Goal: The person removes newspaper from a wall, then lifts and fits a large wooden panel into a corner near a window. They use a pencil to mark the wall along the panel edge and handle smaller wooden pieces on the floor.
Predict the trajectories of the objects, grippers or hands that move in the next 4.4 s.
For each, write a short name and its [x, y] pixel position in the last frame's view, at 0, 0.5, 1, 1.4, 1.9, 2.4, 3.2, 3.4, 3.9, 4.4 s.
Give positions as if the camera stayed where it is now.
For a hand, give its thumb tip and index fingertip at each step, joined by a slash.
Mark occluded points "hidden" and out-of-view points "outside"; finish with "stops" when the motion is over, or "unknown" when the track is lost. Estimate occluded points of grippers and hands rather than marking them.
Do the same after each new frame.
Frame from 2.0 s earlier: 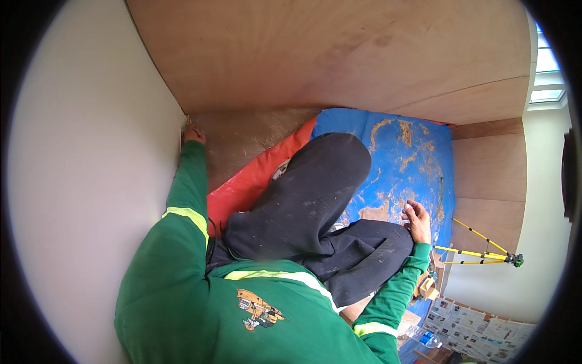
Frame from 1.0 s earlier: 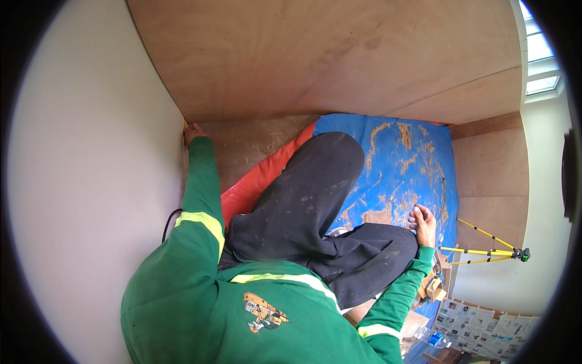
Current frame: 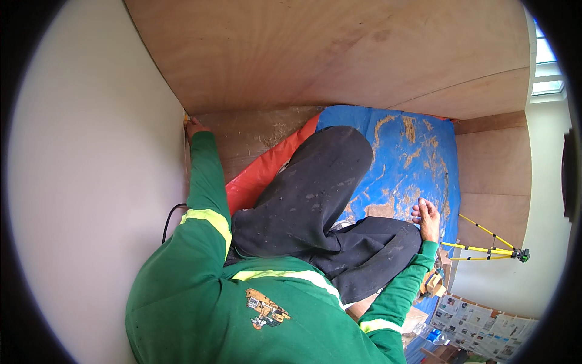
yellow pencil: [186, 118] [185, 115] [184, 113] [184, 114] [181, 110] hidden hidden hidden hidden [170, 88]
left hand: [203, 135]/[197, 125] [201, 132]/[193, 124] [179, 123]/[180, 113] [179, 118]/[182, 114] [180, 116]/[181, 109] [180, 112]/[178, 106] [178, 111]/[176, 110] [177, 109]/[175, 107] [172, 101]/[170, 99] [168, 101]/[174, 82]

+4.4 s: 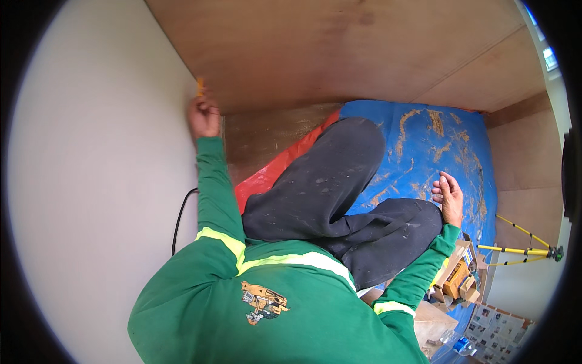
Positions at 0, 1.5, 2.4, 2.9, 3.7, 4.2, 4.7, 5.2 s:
yellow pencil: [200, 87] [226, 116] [219, 114] [219, 113] [219, 114] [218, 116] [215, 112] [213, 107]
left hand: [198, 98]/[203, 83] [223, 120]/[227, 118] [217, 120]/[219, 114] [218, 116]/[220, 111] [228, 125]/[225, 116] [230, 126]/[225, 118] [225, 115]/[219, 112] [210, 110]/[212, 107]

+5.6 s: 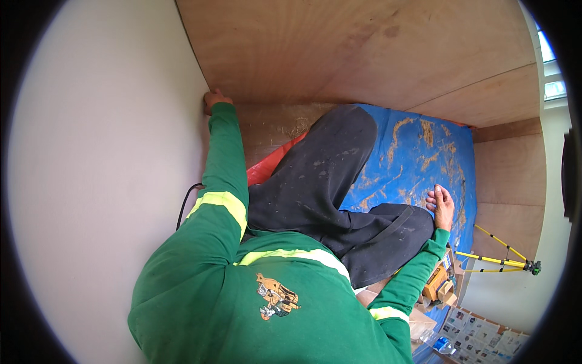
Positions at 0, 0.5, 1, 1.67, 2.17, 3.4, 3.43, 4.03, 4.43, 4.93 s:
yellow pencil: [211, 91] [211, 88] [209, 96] [206, 91] [205, 87] [203, 86] [202, 87] [203, 89] [206, 98] [215, 113]
left hand: [211, 92]/[210, 91] [222, 98]/[214, 92] [223, 102]/[215, 98] [220, 102]/[214, 93] [205, 96]/[207, 89] [206, 82]/[210, 80] [209, 83]/[212, 81] [212, 100]/[213, 94] [236, 125]/[225, 121] [250, 149]/[238, 139]
right hand: [438, 186]/[435, 186] [439, 186]/[435, 186] [438, 186]/[433, 187] [438, 186]/[433, 187] [438, 186]/[433, 187] [228, 83]/[225, 89] [216, 82]/[214, 91] [203, 88]/[205, 93] [207, 99]/[208, 104] [214, 112]/[212, 111]

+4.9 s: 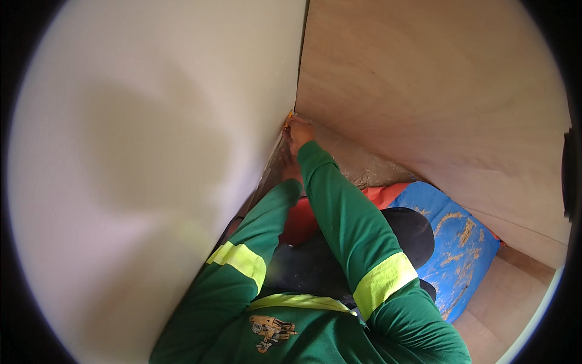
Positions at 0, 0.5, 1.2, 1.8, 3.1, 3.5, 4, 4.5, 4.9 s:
yellow pencil: [288, 120] [290, 117] [290, 113] [288, 100] hidden hidden [485, 182] hidden hidden
left hand: [304, 166]/[298, 150] [309, 170]/[300, 152] [307, 172]/[302, 151] [303, 161]/[297, 143] [311, 150]/[306, 134] [284, 84]/[297, 59] [479, 163]/[468, 120] unknown
right hand: [288, 119]/[286, 117] [292, 113]/[289, 113] [291, 110]/[290, 109] [292, 97]/[292, 95] unknown

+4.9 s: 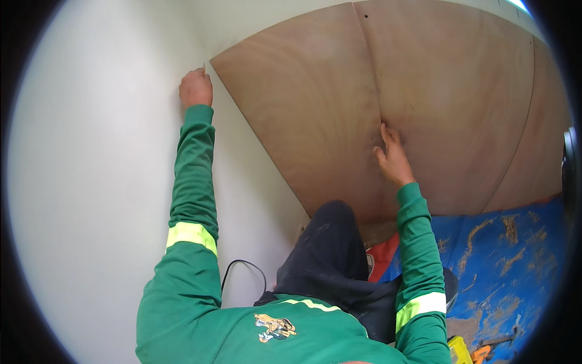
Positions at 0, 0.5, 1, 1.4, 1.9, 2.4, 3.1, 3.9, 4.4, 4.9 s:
yellow pencil: [204, 71] [203, 66] [199, 63] [201, 64] [208, 73] [221, 91] [240, 116] [311, 141] [363, 162] [434, 218]
left hand: [205, 76]/[203, 73] [200, 72]/[201, 73] [199, 70]/[198, 71] [200, 77]/[200, 74] [208, 87]/[208, 84] [219, 104]/[220, 102] [236, 129]/[237, 127] [260, 167]/[258, 162] [359, 177]/[357, 170] [415, 229]/[417, 218]
right hand: [377, 149]/[384, 125] [377, 149]/[382, 126] [379, 147]/[382, 125] [380, 147]/[383, 126] [381, 144]/[382, 124] [382, 142]/[384, 122] [382, 137]/[383, 117] [386, 134]/[388, 113] [412, 162]/[421, 139] [430, 236]/[449, 216]

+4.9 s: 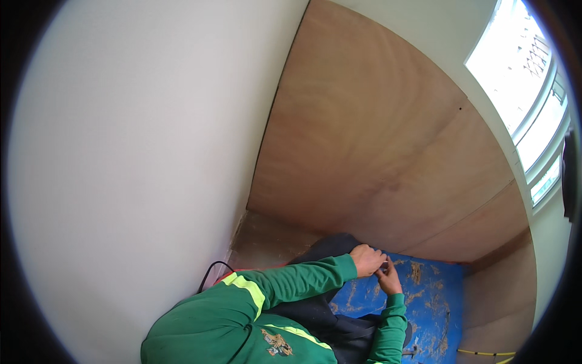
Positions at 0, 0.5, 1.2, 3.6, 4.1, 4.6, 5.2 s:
yellow pencil: [384, 259] [373, 264] [384, 262] hidden hidden hidden hidden
plywood panel: [336, 141] [336, 141] [336, 141] hidden hidden [486, 358] [462, 342]
left hand: [373, 266]/[376, 258] [364, 264]/[368, 260] [420, 205]/[437, 203] unknown
right hand: [373, 270]/[388, 258] [360, 280]/[373, 267] [393, 265]/[378, 264] unknown

